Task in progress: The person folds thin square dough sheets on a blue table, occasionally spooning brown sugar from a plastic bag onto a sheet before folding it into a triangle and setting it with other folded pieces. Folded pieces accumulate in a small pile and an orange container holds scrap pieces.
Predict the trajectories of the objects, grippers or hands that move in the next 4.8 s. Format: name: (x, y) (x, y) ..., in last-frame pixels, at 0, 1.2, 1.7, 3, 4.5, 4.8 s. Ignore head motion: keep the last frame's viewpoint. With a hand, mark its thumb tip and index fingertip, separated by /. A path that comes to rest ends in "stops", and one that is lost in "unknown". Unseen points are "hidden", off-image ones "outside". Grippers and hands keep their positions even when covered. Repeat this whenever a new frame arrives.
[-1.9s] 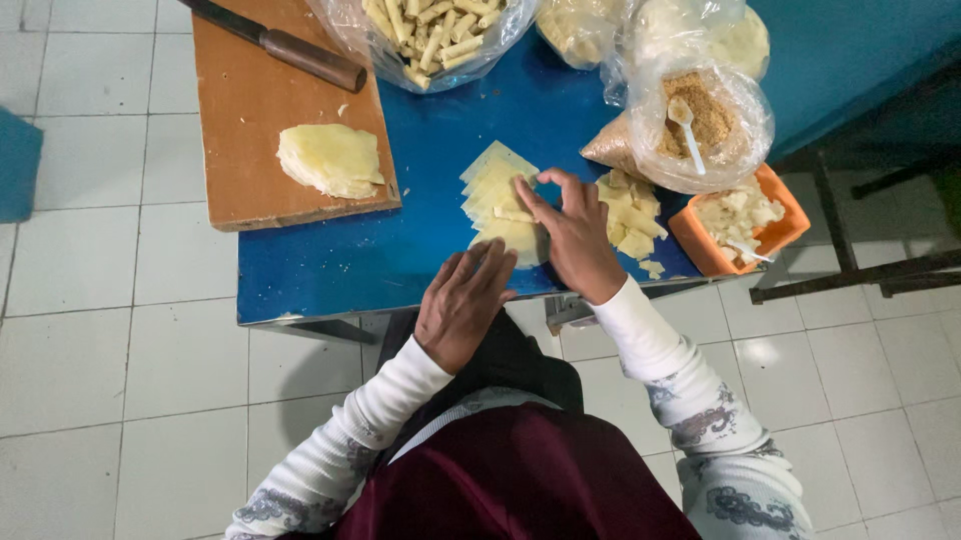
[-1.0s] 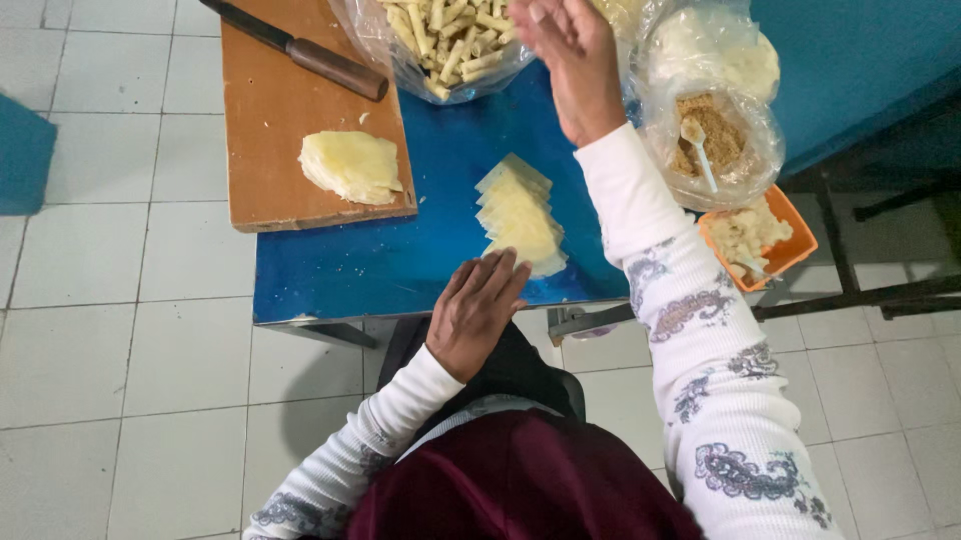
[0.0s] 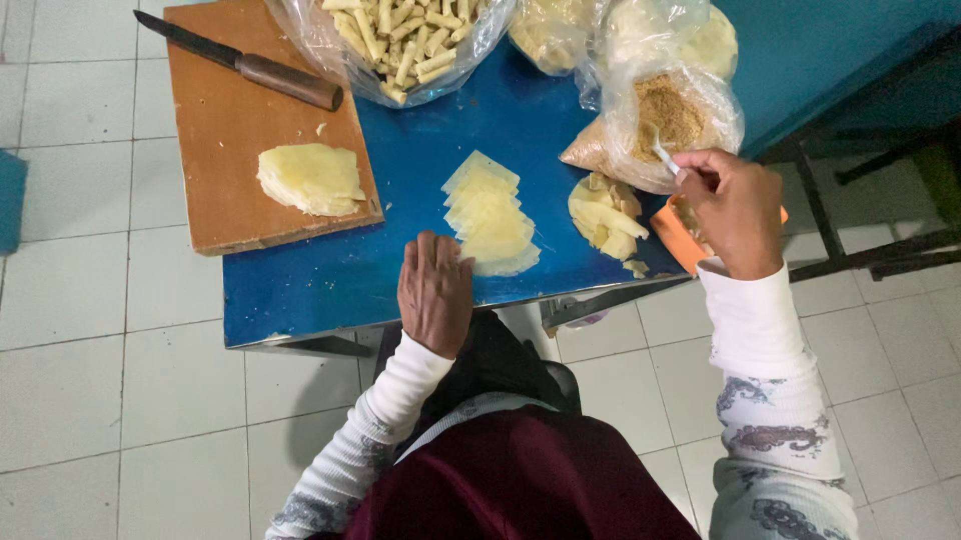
white plastic spoon: (664, 154) (676, 155) (684, 147) (517, 248) (671, 130) (671, 130)
left hand: (467, 263)/(456, 257) (468, 260)/(466, 251) (466, 256)/(465, 243) (476, 258)/(465, 220) (493, 281)/(492, 242) (492, 282)/(492, 246)
right hand: (683, 173)/(682, 157) (707, 181)/(703, 166) (718, 178)/(711, 164) (586, 259)/(567, 245) (525, 267)/(511, 244) (523, 263)/(515, 252)

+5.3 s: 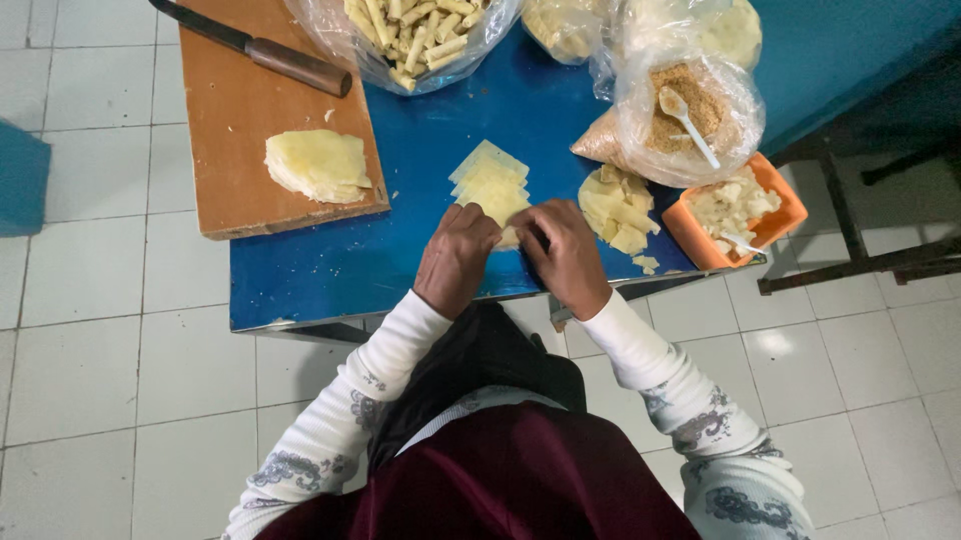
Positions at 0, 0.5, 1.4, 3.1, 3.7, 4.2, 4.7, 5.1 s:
white plastic spoon: (686, 121) (686, 121) (686, 121) (686, 121) (679, 123) (681, 142) (689, 132) (550, 204)
left hand: (494, 237)/(495, 237) (499, 249)/(494, 239) (480, 237)/(491, 229) (513, 274)/(518, 237) (507, 278)/(514, 241) (501, 275)/(512, 243) (482, 248)/(459, 232) (466, 239)/(463, 240)
right hand: (521, 233)/(520, 222) (514, 248)/(516, 231) (511, 237)/(513, 226) outside (699, 148)/(713, 144) (699, 151)/(701, 143) (725, 153)/(721, 144) (589, 216)/(581, 209)

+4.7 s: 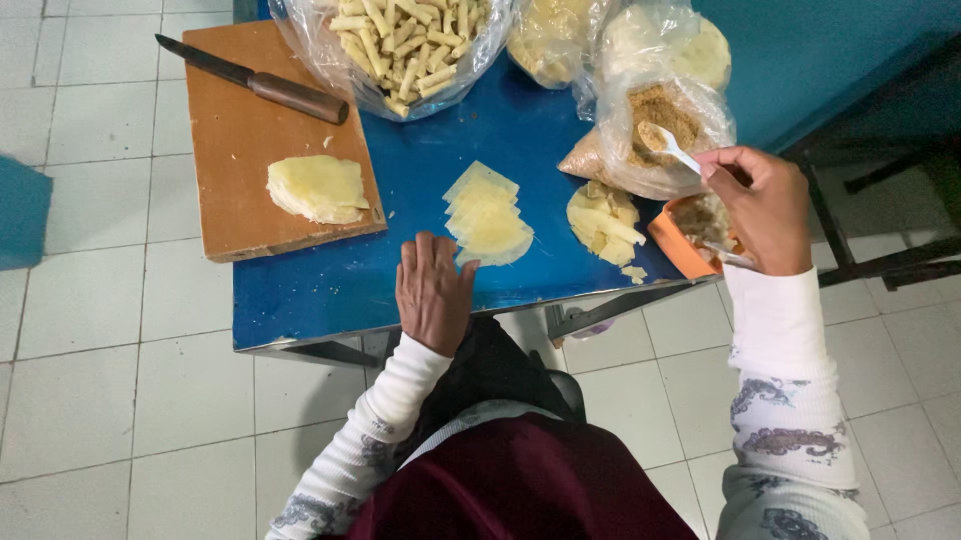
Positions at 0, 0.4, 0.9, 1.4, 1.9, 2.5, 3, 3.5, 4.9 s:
white plastic spoon: (671, 148) (541, 220) (515, 237) (641, 164) (666, 144) stops
left hand: (477, 264)/(454, 250) (462, 256)/(459, 258) (470, 247)/(466, 249) (488, 251)/(473, 240) (494, 273)/(489, 236) (508, 271)/(503, 228) (505, 272)/(496, 241) (488, 230)/(485, 229) (488, 244)/(482, 230)
right hand: (706, 167)/(702, 159) (579, 231)/(571, 224) (555, 234)/(548, 230) (673, 177)/(671, 176) (527, 242)/(529, 226) (528, 239)/(519, 223) (517, 236)/(522, 231) (506, 229)/(503, 218) (503, 238)/(500, 223)

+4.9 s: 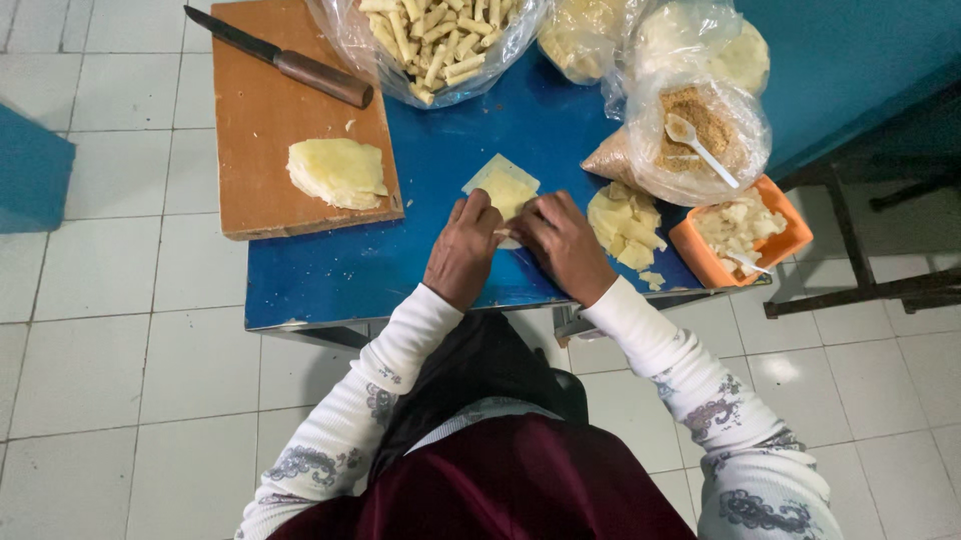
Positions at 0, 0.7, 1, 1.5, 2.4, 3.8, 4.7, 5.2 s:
white plastic spoon: (697, 145) (697, 145) (697, 145) (697, 145) (688, 156) (536, 228) (690, 150) (690, 150)
thin pale yellow dough wrapper: (503, 233) (517, 180) (507, 190) hidden hidden hidden hidden hidden
left hand: (502, 238)/(497, 224) (487, 264)/(499, 232) (489, 267)/(501, 233) (484, 267)/(500, 233) (482, 237)/(474, 229) (490, 227)/(482, 200) (505, 239)/(496, 207) (512, 252)/(504, 214)
right hand: (518, 234)/(516, 218) (538, 203)/(492, 169) (504, 207)/(479, 165) (603, 2)/outside (707, 170)/(707, 167) (582, 237)/(569, 225) (628, 196)/(623, 181) (543, 228)/(545, 218)

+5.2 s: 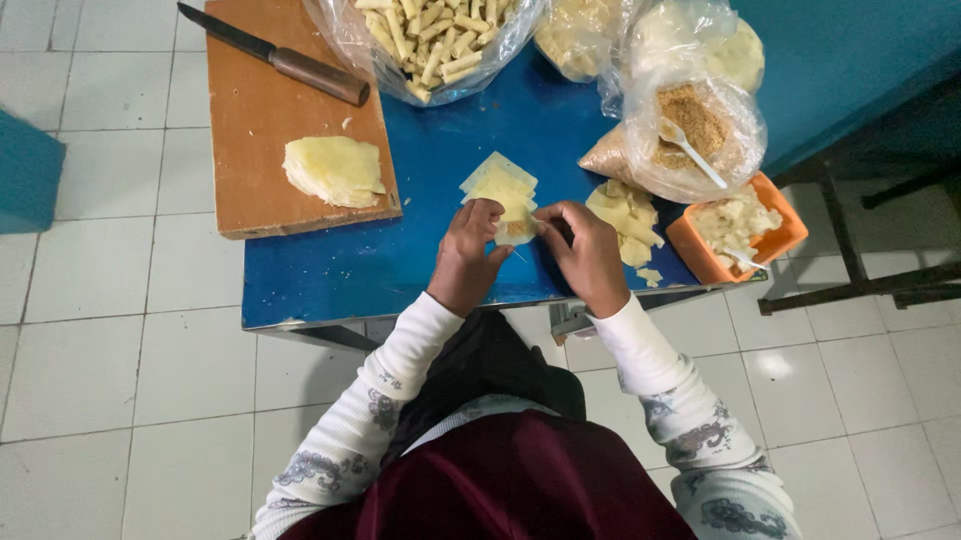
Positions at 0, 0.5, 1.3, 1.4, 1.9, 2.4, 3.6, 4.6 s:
left hand: (509, 250)/(501, 212) (512, 252)/(506, 220) (504, 229)/(504, 221) (506, 230)/(504, 222) (507, 213)/(502, 213) (504, 219)/(498, 209) (499, 254)/(498, 230) (473, 223)/(462, 213)
right hand: (540, 226)/(542, 216) (536, 239)/(524, 223) (522, 228)/(519, 215) (518, 228)/(519, 217) (516, 220)/(518, 212) (525, 231)/(513, 208) outside (719, 161)/(718, 159)

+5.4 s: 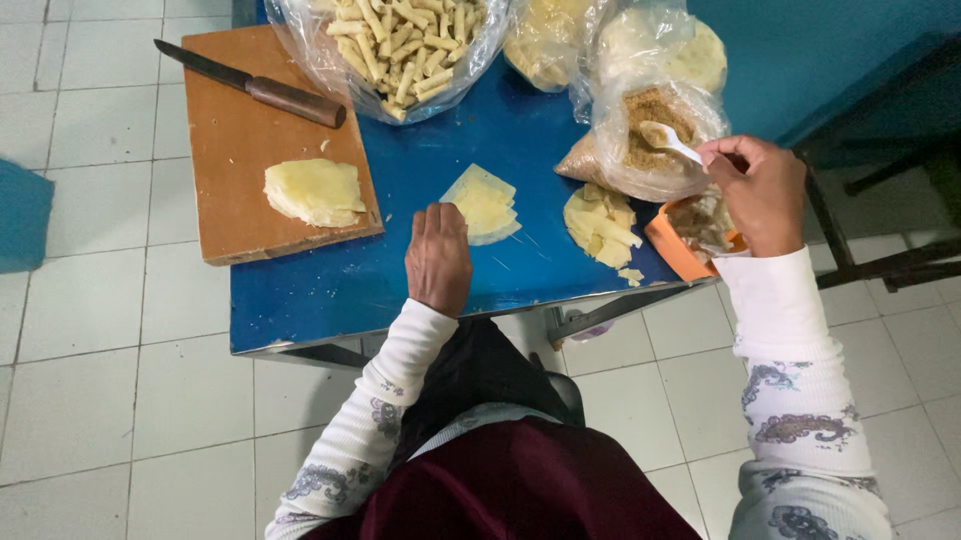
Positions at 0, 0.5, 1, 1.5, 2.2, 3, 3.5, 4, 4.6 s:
white plastic spoon: (674, 144) (663, 154) (654, 149) (507, 215) (670, 127) (660, 146) stops
left hand: (457, 223)/(456, 224) (464, 233)/(459, 215) (464, 233)/(455, 208) (463, 229)/(455, 204) (473, 230)/(467, 200) (485, 248)/(485, 220) (491, 251)/(485, 223) (473, 210)/(478, 207) (488, 218)/(481, 213)
right hand: (708, 155)/(707, 150) (684, 156)/(683, 151) (686, 162)/(680, 154) (536, 214)/(536, 209) (709, 155)/(703, 158) (514, 223)/(515, 213) (505, 227)/(507, 220) (500, 215)/(496, 208) (493, 224)/(495, 213)

